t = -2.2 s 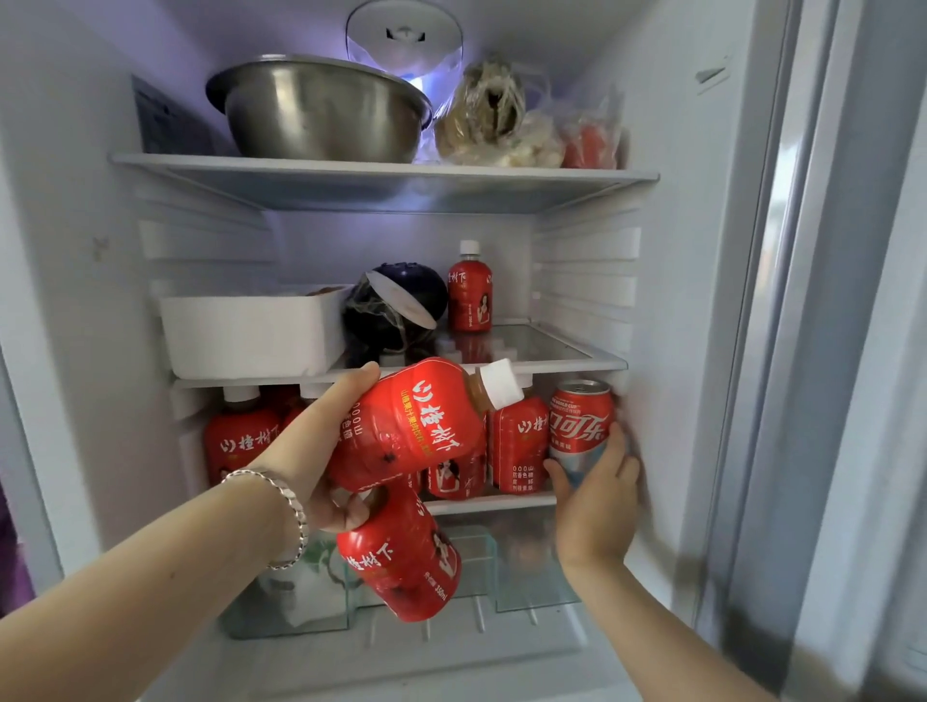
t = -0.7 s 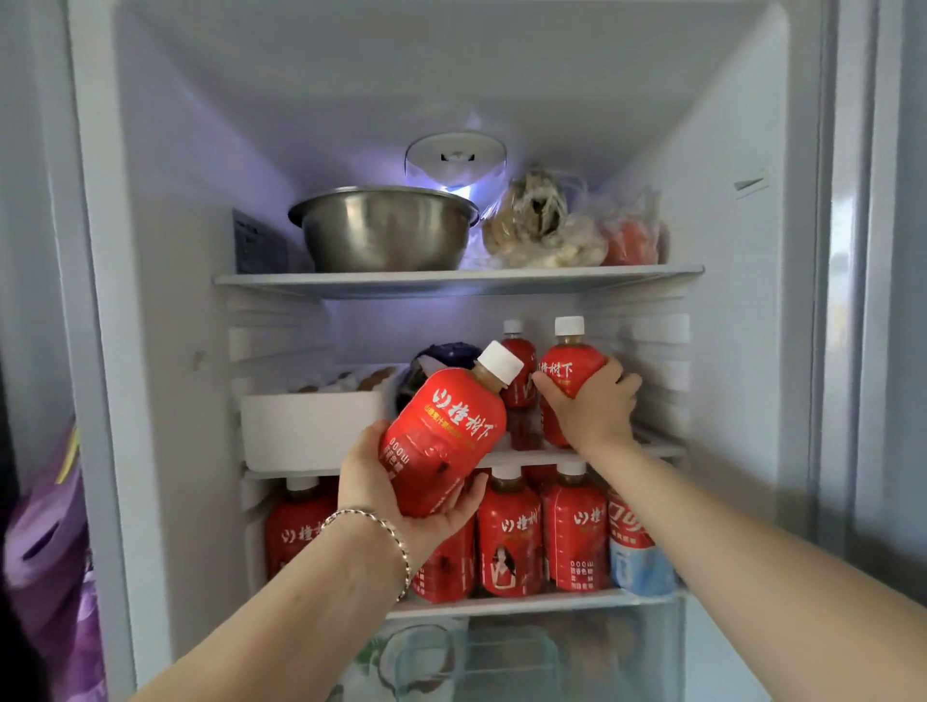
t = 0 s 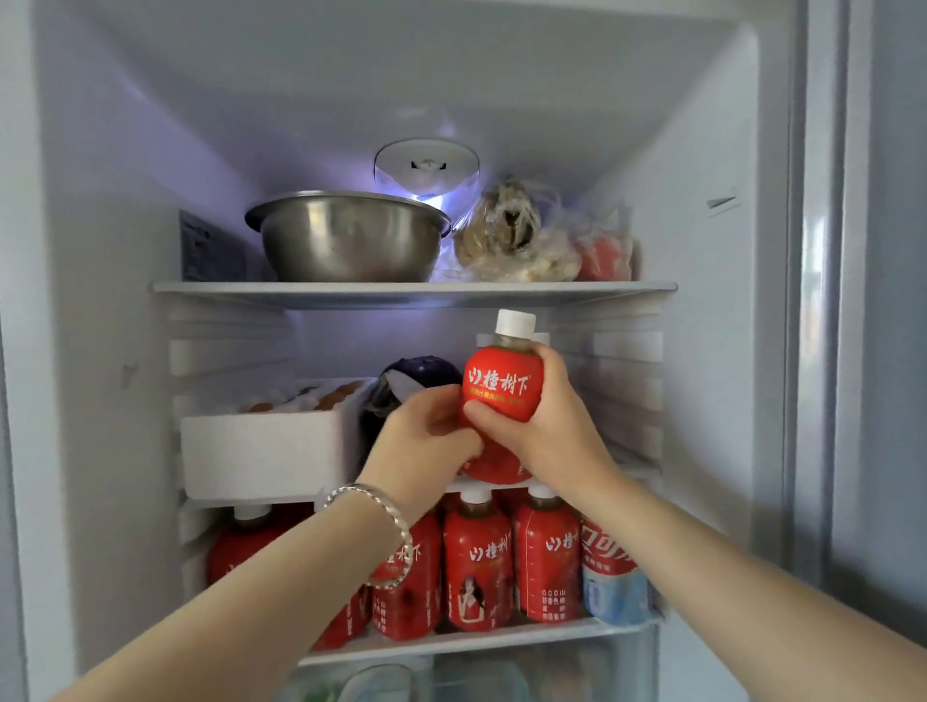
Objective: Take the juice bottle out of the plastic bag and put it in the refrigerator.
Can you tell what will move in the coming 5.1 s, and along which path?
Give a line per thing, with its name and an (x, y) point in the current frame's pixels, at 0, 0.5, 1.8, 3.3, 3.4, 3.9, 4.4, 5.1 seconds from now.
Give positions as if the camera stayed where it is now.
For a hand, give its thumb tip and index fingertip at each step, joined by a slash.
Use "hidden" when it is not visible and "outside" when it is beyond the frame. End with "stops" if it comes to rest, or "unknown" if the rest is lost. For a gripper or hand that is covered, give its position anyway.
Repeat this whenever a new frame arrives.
red juice bottle with white cap: (546, 404) (546, 406) (534, 371) hidden hidden hidden hidden hidden
red juice bottle with white cap: (501, 398) (506, 407) (494, 373) hidden hidden hidden hidden hidden
left hand: (475, 434)/(479, 390) (536, 438)/(486, 354) (493, 402)/(466, 354) unknown
right hand: (458, 406)/(503, 341) (540, 353)/(553, 350) (543, 391)/(537, 382) unknown

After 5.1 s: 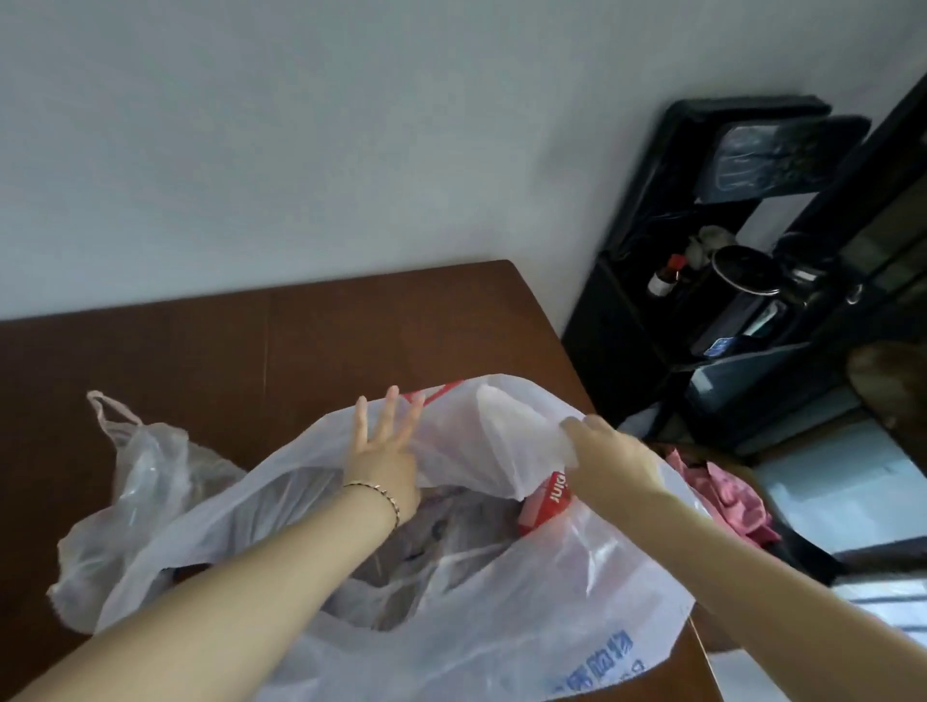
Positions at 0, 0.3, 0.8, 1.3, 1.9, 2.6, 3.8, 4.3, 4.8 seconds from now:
red juice bottle with white cap: hidden hidden (564, 502) (579, 506) (557, 504) (490, 595) (439, 587) (362, 612) (300, 610)
red juice bottle with white cap: hidden hidden (623, 547) (623, 547) (623, 547) (578, 581) (494, 485) (420, 497) (426, 471)
red juice bottle with white cap: hidden hidden (563, 450) (563, 450) (563, 450) (563, 450) (531, 477) (512, 533) (531, 498)
large white printed plastic shopping bag: (435, 550) (493, 525) (495, 532) (478, 525) (468, 531) (477, 550) stops
left hand: (408, 469)/(417, 436) (494, 471)/(483, 407) (512, 399)/(512, 374) (587, 475)/(584, 459) (555, 510)/(524, 498) (476, 590)/(479, 548) (501, 479)/(468, 458) (440, 480)/(404, 441) (475, 427)/(397, 406)
right hand: (574, 458)/(562, 427) (682, 427)/(678, 414) (661, 529)/(608, 485) (678, 552)/(647, 504) (705, 554)/(690, 544) (554, 608)/(538, 532) (513, 515)/(508, 440) (480, 540)/(503, 477) (475, 495)/(543, 398)

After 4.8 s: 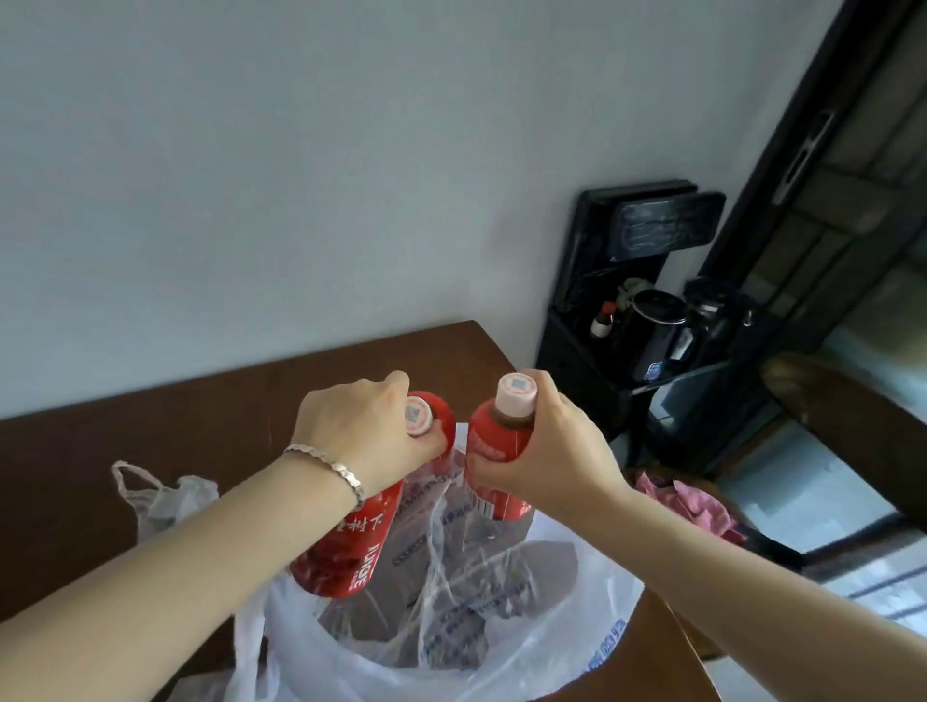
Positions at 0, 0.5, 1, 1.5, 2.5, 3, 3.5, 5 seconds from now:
red juice bottle with white cap: (349, 538) outside hidden hidden hidden hidden hidden hidden
red juice bottle with white cap: (429, 427) outside hidden hidden hidden hidden hidden hidden
red juice bottle with white cap: (501, 454) outside hidden hidden hidden hidden hidden hidden
left hand: (457, 410)/(403, 401) outside unknown
right hand: (462, 453)/(501, 386) outside unknown

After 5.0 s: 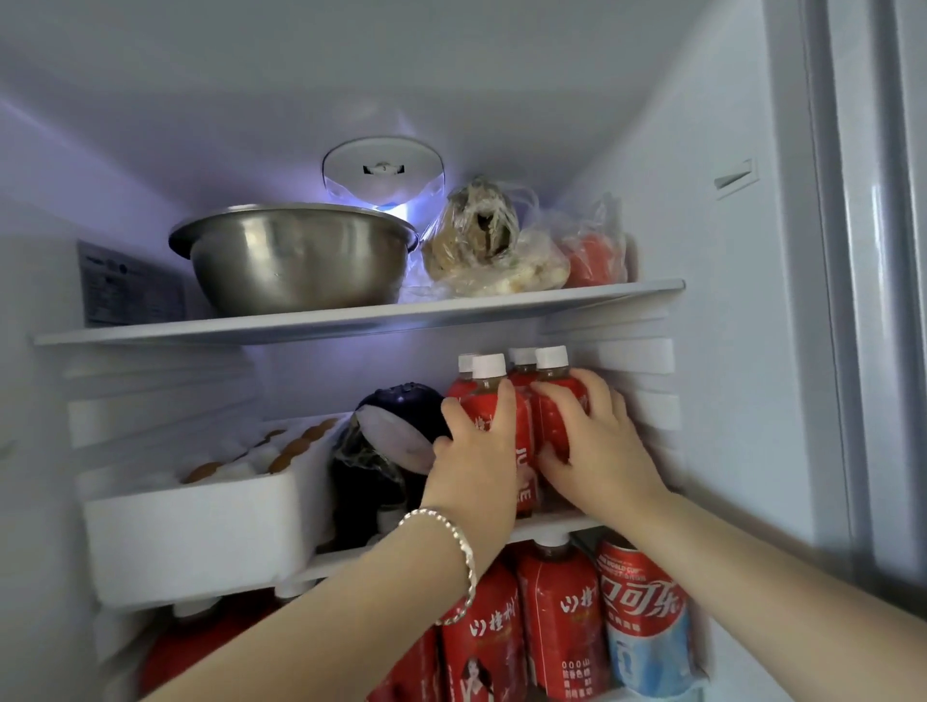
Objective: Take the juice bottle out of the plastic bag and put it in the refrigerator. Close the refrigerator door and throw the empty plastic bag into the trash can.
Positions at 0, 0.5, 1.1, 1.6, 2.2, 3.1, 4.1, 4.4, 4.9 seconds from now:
left hand: (517, 461)/(506, 367) (495, 452)/(498, 366) (472, 355)/(437, 380) (462, 356)/(485, 389) (507, 531)/(502, 550) unknown
right hand: (539, 442)/(530, 376) (538, 462)/(539, 379) (535, 488)/(551, 416) (568, 442)/(568, 395) (572, 552)/(572, 550) unknown

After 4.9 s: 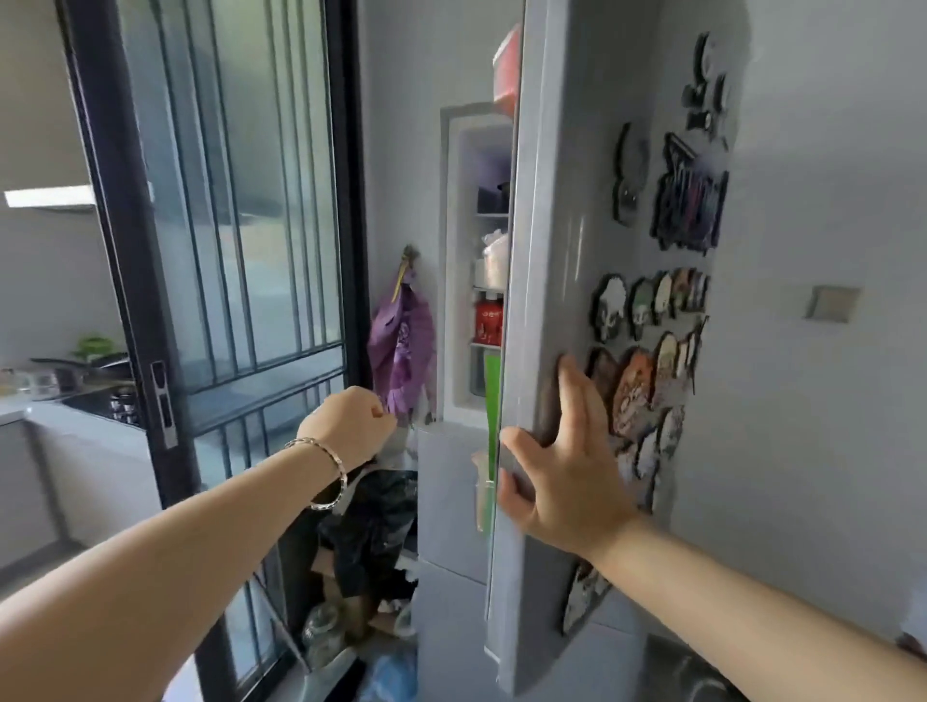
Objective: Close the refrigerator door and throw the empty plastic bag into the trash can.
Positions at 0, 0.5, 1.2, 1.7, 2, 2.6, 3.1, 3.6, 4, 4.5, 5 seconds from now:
gray refrigerator door with magnets: (608, 333) (509, 298) (482, 278) (457, 293) hidden hidden hidden hidden hidden hidden hidden
left hand: (382, 410)/(374, 437) (314, 378)/(305, 390) (353, 340)/(348, 346) (300, 370)/(297, 377) (193, 411)/(184, 421) unknown
right hand: (508, 461)/(516, 437) (379, 380)/(392, 362) (418, 321)/(420, 302) (344, 382)/(347, 388) (232, 414)/(242, 421) unknown

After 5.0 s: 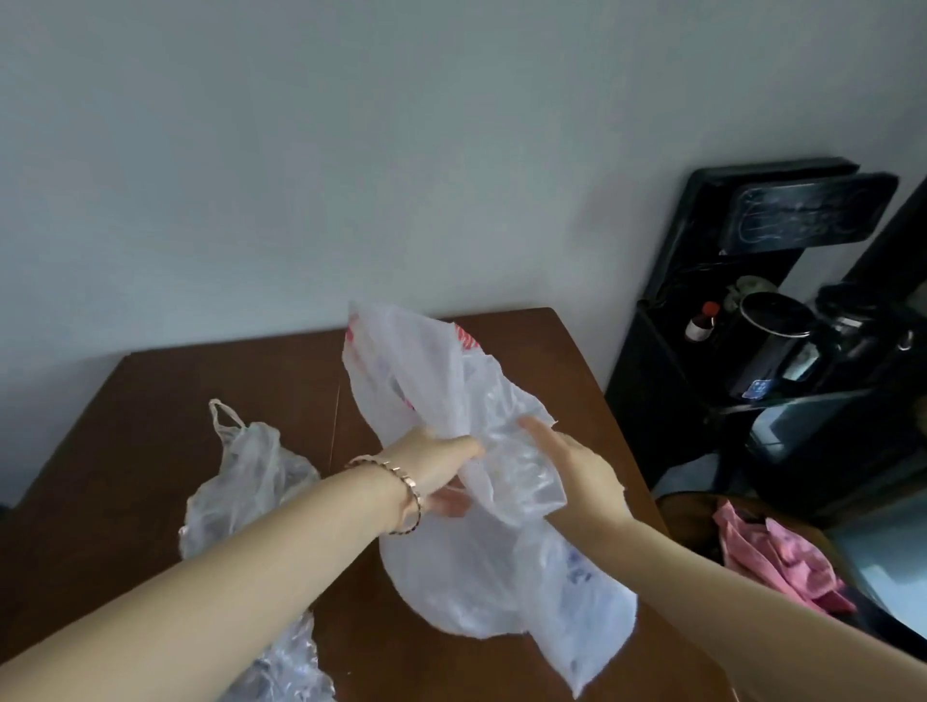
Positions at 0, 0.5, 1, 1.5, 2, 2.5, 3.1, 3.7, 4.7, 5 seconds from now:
large white printed plastic shopping bag: (478, 492) (528, 528) (567, 550) (541, 566) (473, 569) outside outside outside outside outside
left hand: (482, 449)/(482, 464) (518, 547)/(487, 444) (537, 455)/(541, 503) (443, 517)/(462, 537) (413, 518)/(414, 485) outside outside outside outside outside
right hand: (530, 482)/(514, 410) (569, 504)/(554, 459) (527, 575)/(491, 482) (580, 586)/(564, 414) (512, 500)/(517, 502) outside outside outside outside outside

